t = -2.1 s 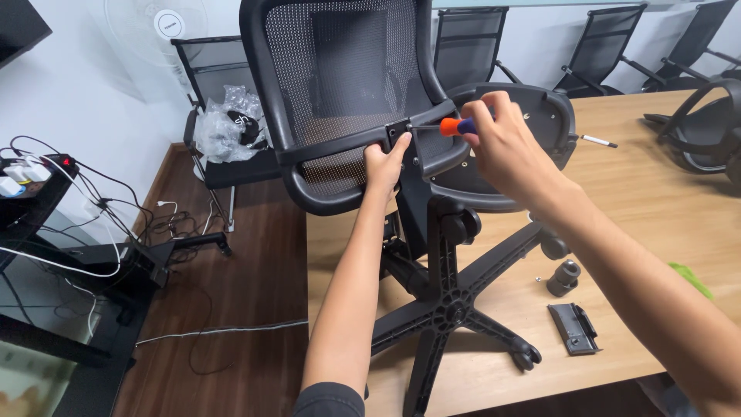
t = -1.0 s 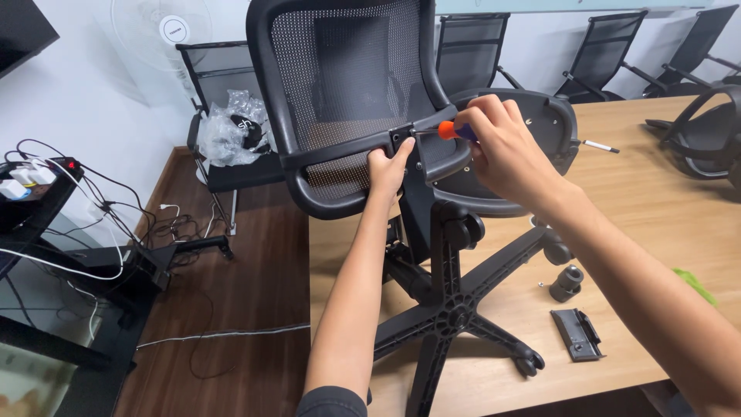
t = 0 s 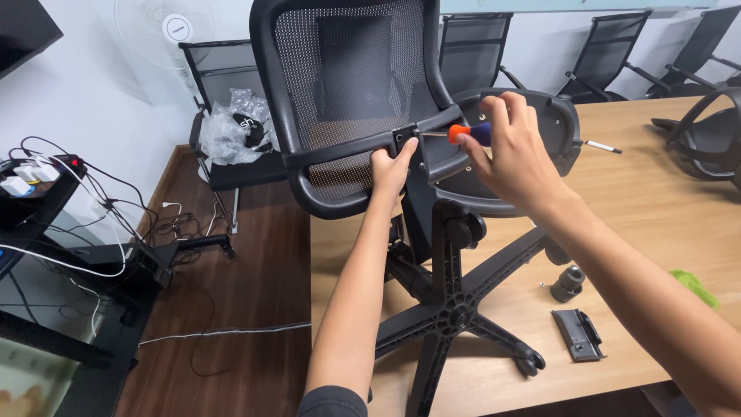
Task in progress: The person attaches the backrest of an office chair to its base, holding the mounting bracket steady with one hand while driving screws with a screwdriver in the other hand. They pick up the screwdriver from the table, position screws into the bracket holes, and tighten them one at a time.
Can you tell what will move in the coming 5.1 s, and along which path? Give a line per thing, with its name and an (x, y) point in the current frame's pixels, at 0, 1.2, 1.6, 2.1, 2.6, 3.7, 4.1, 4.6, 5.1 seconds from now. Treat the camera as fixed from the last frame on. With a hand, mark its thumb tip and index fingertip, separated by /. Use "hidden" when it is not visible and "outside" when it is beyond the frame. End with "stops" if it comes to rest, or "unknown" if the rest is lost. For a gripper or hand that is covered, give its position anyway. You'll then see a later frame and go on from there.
right hand: (463, 139)/(484, 105) (480, 149)/(465, 121) (469, 133)/(479, 120) (464, 137)/(467, 112) (469, 120)/(487, 92) (469, 127)/(468, 115) (471, 124)/(473, 112) (465, 151)/(460, 123) (484, 149)/(472, 120)

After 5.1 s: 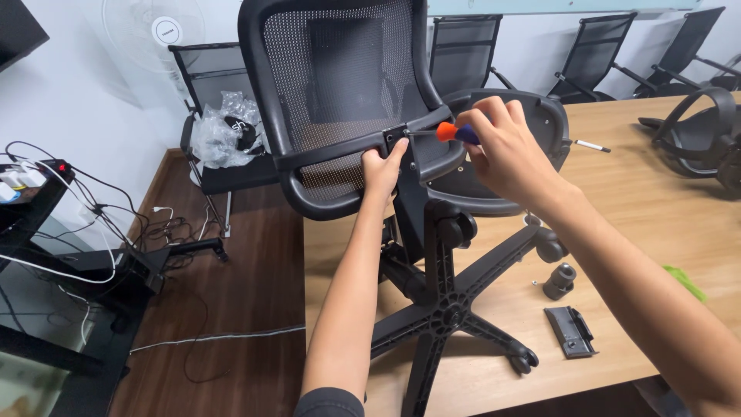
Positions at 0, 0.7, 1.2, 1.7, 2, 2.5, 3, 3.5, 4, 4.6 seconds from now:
orange and blue screwdriver: (450, 132) (446, 135) (445, 134) (449, 138) (462, 134) (435, 143) (440, 130) (416, 124) (440, 137) (465, 157)
office chair frame with mesh backrest: (402, 180) (403, 180) (403, 180) (405, 181) (405, 182) (405, 184) (405, 184) (402, 184) (415, 196) (431, 212)
left hand: (405, 140)/(402, 139) (407, 141)/(403, 142) (410, 140)/(404, 146) (413, 142)/(406, 144) (414, 143)/(406, 143) (414, 145)/(406, 144) (412, 143)/(406, 141) (411, 143)/(406, 143) (411, 155)/(415, 157) (424, 177)/(430, 180)
right hand: (471, 150)/(459, 121) (456, 149)/(454, 124) (486, 161)/(451, 136) (474, 160)/(459, 137) (480, 151)/(478, 123) (450, 149)/(451, 141) (417, 134)/(423, 141) (412, 137)/(415, 125) (430, 149)/(429, 146) (451, 168)/(448, 169)

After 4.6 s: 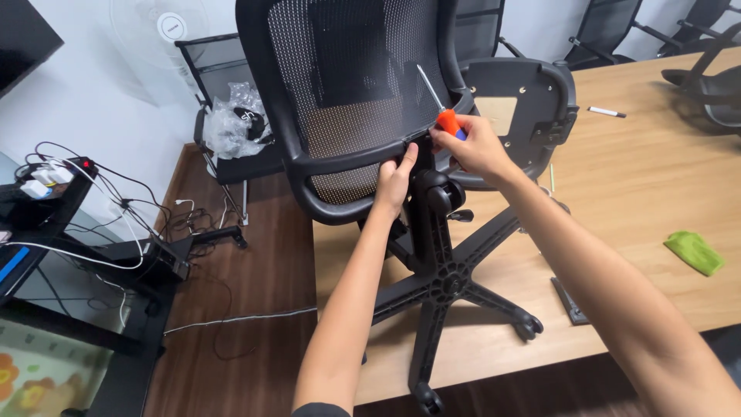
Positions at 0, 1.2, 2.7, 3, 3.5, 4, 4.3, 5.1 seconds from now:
orange and blue screwdriver: (448, 122) (652, 234) (643, 313) (650, 243) (543, 194) (462, 191) (463, 181) (439, 162)
office chair frame with mesh backrest: (420, 180) (451, 222) (451, 222) (451, 222) (451, 222) (411, 207) (410, 197) (397, 178)
left hand: (412, 145)/(421, 149) (636, 240)/(635, 234) (615, 336)/(614, 327) (621, 256)/(621, 255) (462, 165)/(470, 159) (409, 181)/(394, 182) (404, 163)/(392, 169) (386, 138)/(378, 141)
right hand: (434, 133)/(433, 135) (632, 239)/(627, 238) (632, 319)/(631, 315) (635, 246)/(631, 250) (545, 201)/(526, 192) (468, 206)/(456, 190) (469, 194)/(462, 177) (445, 167)/(448, 152)

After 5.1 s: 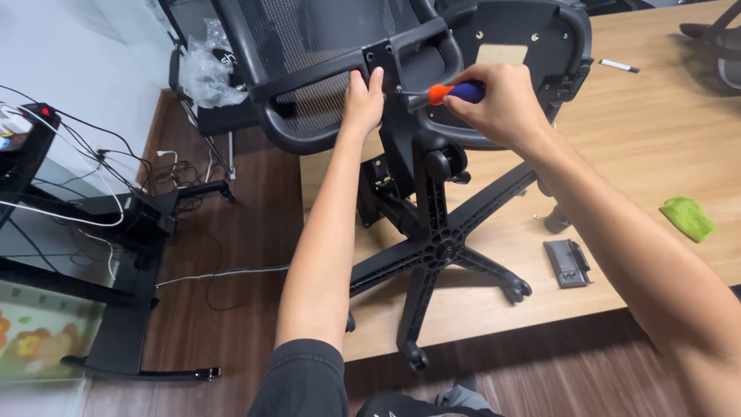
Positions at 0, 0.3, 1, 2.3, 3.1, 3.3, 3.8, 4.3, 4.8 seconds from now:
orange and blue screwdriver: (442, 94) (442, 91) (446, 85) (450, 84) (449, 81) (449, 82) (449, 78) (435, 78) (443, 74)
left hand: (380, 68)/(371, 73) (380, 68)/(372, 73) (379, 64)/(372, 70) (384, 63)/(377, 68) (384, 61)/(375, 65) (385, 59)/(374, 64) (385, 58)/(375, 62) (397, 72)/(376, 59) (396, 72)/(377, 63)
right hand: (449, 100)/(454, 81) (448, 94)/(458, 79) (458, 71)/(464, 83) (467, 63)/(466, 82) (468, 61)/(467, 79) (466, 61)/(464, 79) (466, 55)/(464, 70) (440, 61)/(458, 71) (449, 64)/(464, 58)

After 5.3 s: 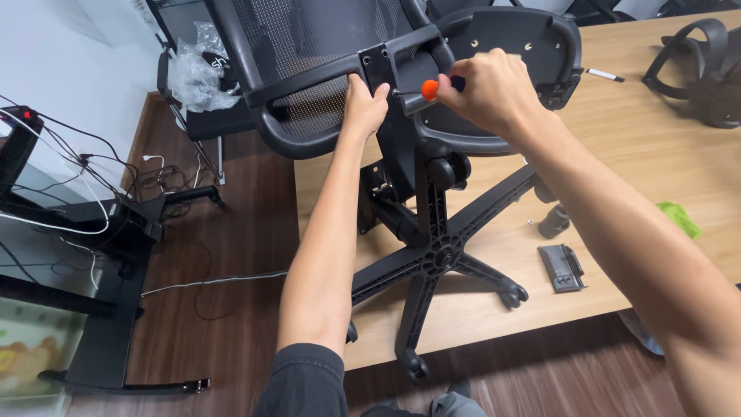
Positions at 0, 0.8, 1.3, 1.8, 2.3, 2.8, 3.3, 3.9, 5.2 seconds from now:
orange and blue screwdriver: (432, 89) (435, 88) (423, 90) (420, 89) (415, 81) (422, 80) (420, 77) (419, 79) (417, 82)
right hand: (440, 80)/(452, 75) (433, 99)/(458, 80) (427, 97)/(449, 88) (427, 92)/(452, 85) (414, 74)/(431, 50) (431, 87)/(440, 59) (423, 80)/(434, 43) (416, 91)/(428, 54) (425, 79)/(435, 59)

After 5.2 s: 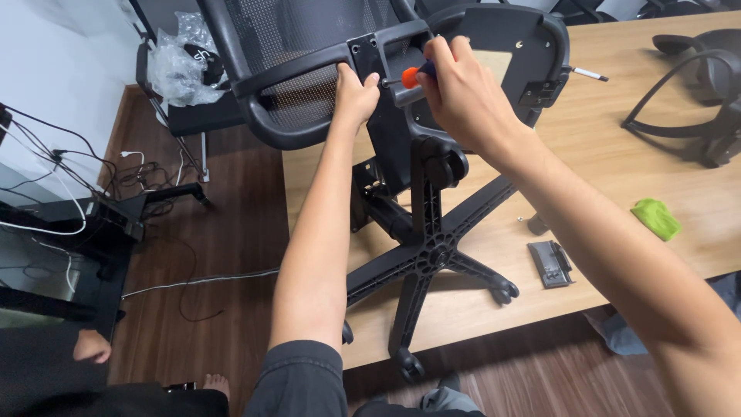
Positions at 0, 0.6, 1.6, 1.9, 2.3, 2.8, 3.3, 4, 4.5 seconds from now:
right hand: (421, 74)/(431, 55) (417, 72)/(445, 47) (424, 77)/(441, 59) (435, 85)/(435, 52) (426, 92)/(431, 50) (429, 80)/(439, 51) (441, 89)/(430, 57) (436, 80)/(450, 63) (421, 74)/(447, 28)

